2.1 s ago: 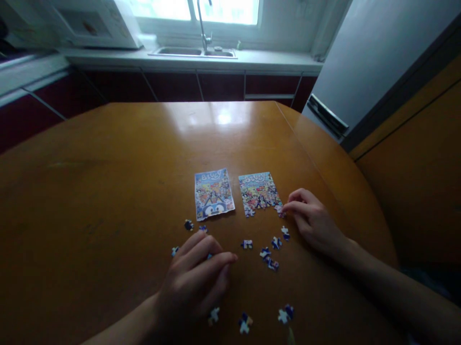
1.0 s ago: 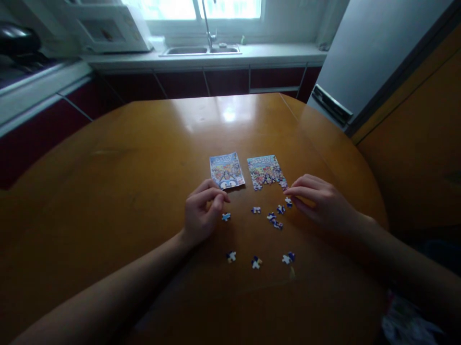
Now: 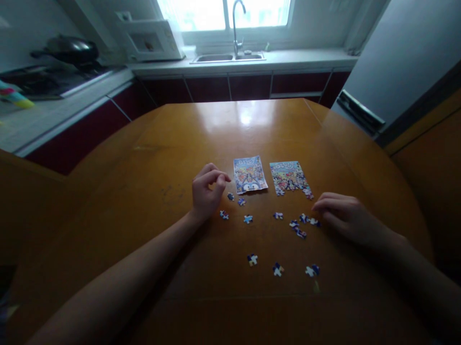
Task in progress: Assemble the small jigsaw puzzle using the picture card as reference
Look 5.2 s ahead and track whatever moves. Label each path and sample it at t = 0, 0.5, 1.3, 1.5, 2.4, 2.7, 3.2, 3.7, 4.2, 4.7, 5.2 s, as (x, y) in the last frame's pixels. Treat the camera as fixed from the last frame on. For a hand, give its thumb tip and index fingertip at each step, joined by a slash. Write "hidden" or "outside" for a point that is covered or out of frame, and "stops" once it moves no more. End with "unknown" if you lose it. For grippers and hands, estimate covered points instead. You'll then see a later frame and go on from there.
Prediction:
purple patterned puzzle piece: (301, 234) (301, 234) (301, 234) (301, 234) (301, 234) (301, 234) (302, 231) (310, 196) (310, 199) stops
right hand: (323, 213)/(315, 216) (331, 195)/(322, 196) (285, 214)/(278, 216) (288, 206)/(281, 209) (313, 198)/(310, 200) (305, 229)/(308, 231) (308, 233)/(308, 239) (317, 200)/(315, 203) (318, 204)/(311, 205) (316, 203)/(313, 203) (316, 202)/(314, 202)

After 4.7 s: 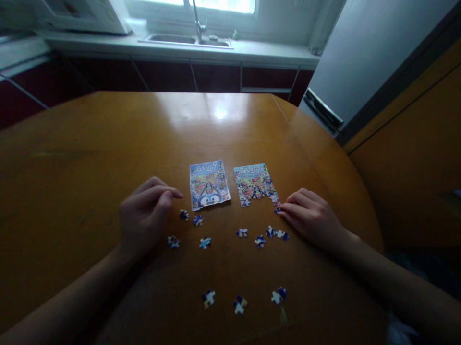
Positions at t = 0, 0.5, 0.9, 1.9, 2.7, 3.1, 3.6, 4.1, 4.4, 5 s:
left hand: (173, 193)/(181, 200) (172, 192)/(180, 200) (172, 192)/(180, 200) (171, 192)/(179, 200) (172, 192)/(180, 200) (172, 192)/(181, 200) (172, 192)/(181, 201) (178, 200)/(184, 205) (193, 215)/(198, 215) (184, 203)/(191, 209)
right hand: (283, 214)/(280, 213) (284, 213)/(281, 213) (284, 213)/(281, 212) (283, 213)/(282, 215) (284, 212)/(278, 210) (281, 215)/(278, 213) (285, 205)/(281, 208) (282, 157)/(278, 166) (278, 171)/(274, 175) (276, 185)/(274, 187)

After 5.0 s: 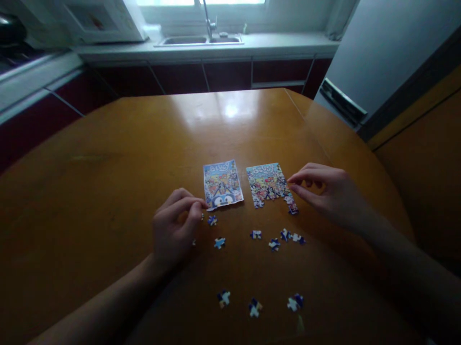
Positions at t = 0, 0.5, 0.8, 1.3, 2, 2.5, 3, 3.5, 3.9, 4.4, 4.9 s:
left hand: (199, 203)/(206, 209) (187, 194)/(195, 203) stops
right hand: (292, 187)/(289, 188) (290, 185)/(287, 185) (286, 190)/(283, 191) (285, 188)/(283, 190) (285, 186)/(282, 187) (285, 185)/(282, 185) (286, 184)/(283, 185) (287, 182)/(283, 185) (287, 183)/(283, 184) (280, 210)/(275, 212) (277, 246)/(274, 248)

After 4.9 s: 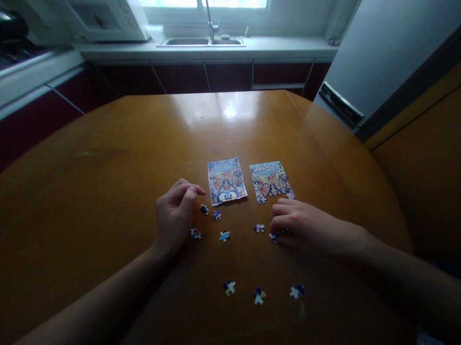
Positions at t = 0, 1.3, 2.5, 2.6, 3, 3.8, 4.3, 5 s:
blue and white puzzle piece: (274, 236) (274, 216) (271, 213) (270, 213) (271, 214) (268, 198) stops
right hand: (279, 238)/(276, 240) (278, 213)/(276, 216) (276, 214)/(275, 217) (275, 214)/(277, 218) (276, 211)/(271, 216) (273, 198)/(272, 204) (272, 198)/(271, 203) (283, 189)/(273, 195)

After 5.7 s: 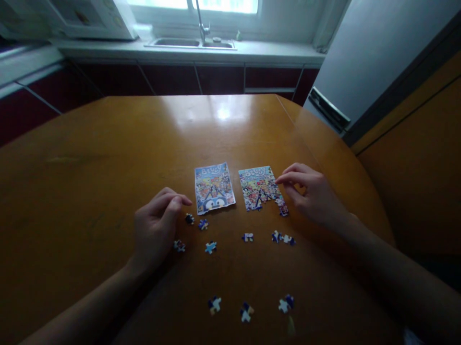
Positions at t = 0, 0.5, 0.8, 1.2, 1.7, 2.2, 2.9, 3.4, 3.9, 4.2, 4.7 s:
violet-blue puzzle piece: (203, 224) (203, 224) (203, 224) (203, 224) (208, 227) (212, 230) (221, 233) stops
light blue puzzle piece: (210, 247) (210, 247) (210, 247) (210, 247) (210, 247) (210, 247) (210, 247) (210, 247) (210, 247) (210, 249) (225, 258)
left hand: (180, 199)/(188, 209) (180, 199)/(187, 208) (178, 198)/(190, 202) (199, 223)/(200, 225) (206, 234)/(208, 229) (213, 242)/(216, 236) (189, 203)/(195, 198) (208, 210)/(205, 192) (189, 195)/(195, 190) stops
right hand: (284, 184)/(276, 187) (279, 197)/(272, 198) (277, 199)/(271, 201) (276, 200)/(272, 202) (281, 188)/(277, 191) (280, 190)/(277, 193) (281, 191)/(278, 192) (279, 192)/(276, 195) (258, 228)/(250, 228) (220, 296)/(208, 261) (228, 279)/(229, 274)

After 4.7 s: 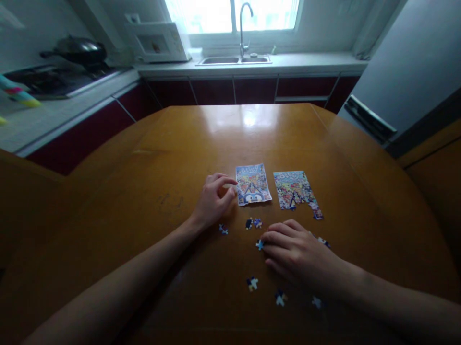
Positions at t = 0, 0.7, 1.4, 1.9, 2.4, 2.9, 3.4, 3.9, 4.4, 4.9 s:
light blue puzzle piece: (260, 244) (263, 239) (265, 243) (264, 243) (264, 246) (266, 246) (268, 248) stops
left hand: (232, 188)/(237, 186) (234, 188)/(238, 189) (233, 187)/(238, 189) (233, 188)/(237, 189) (233, 188)/(237, 189) (233, 188)/(237, 190) (233, 188)/(237, 190) (233, 187)/(237, 189) (234, 191)/(240, 190) (248, 220)/(261, 212)
right hand: (266, 261)/(265, 258) (267, 253)/(265, 249) (272, 246)/(270, 249) (269, 243)/(271, 248) (273, 244)/(268, 248) (270, 248)/(275, 251) (274, 245)/(274, 252) (271, 251)/(275, 252) (288, 216)/(283, 219) (321, 182)/(317, 183)

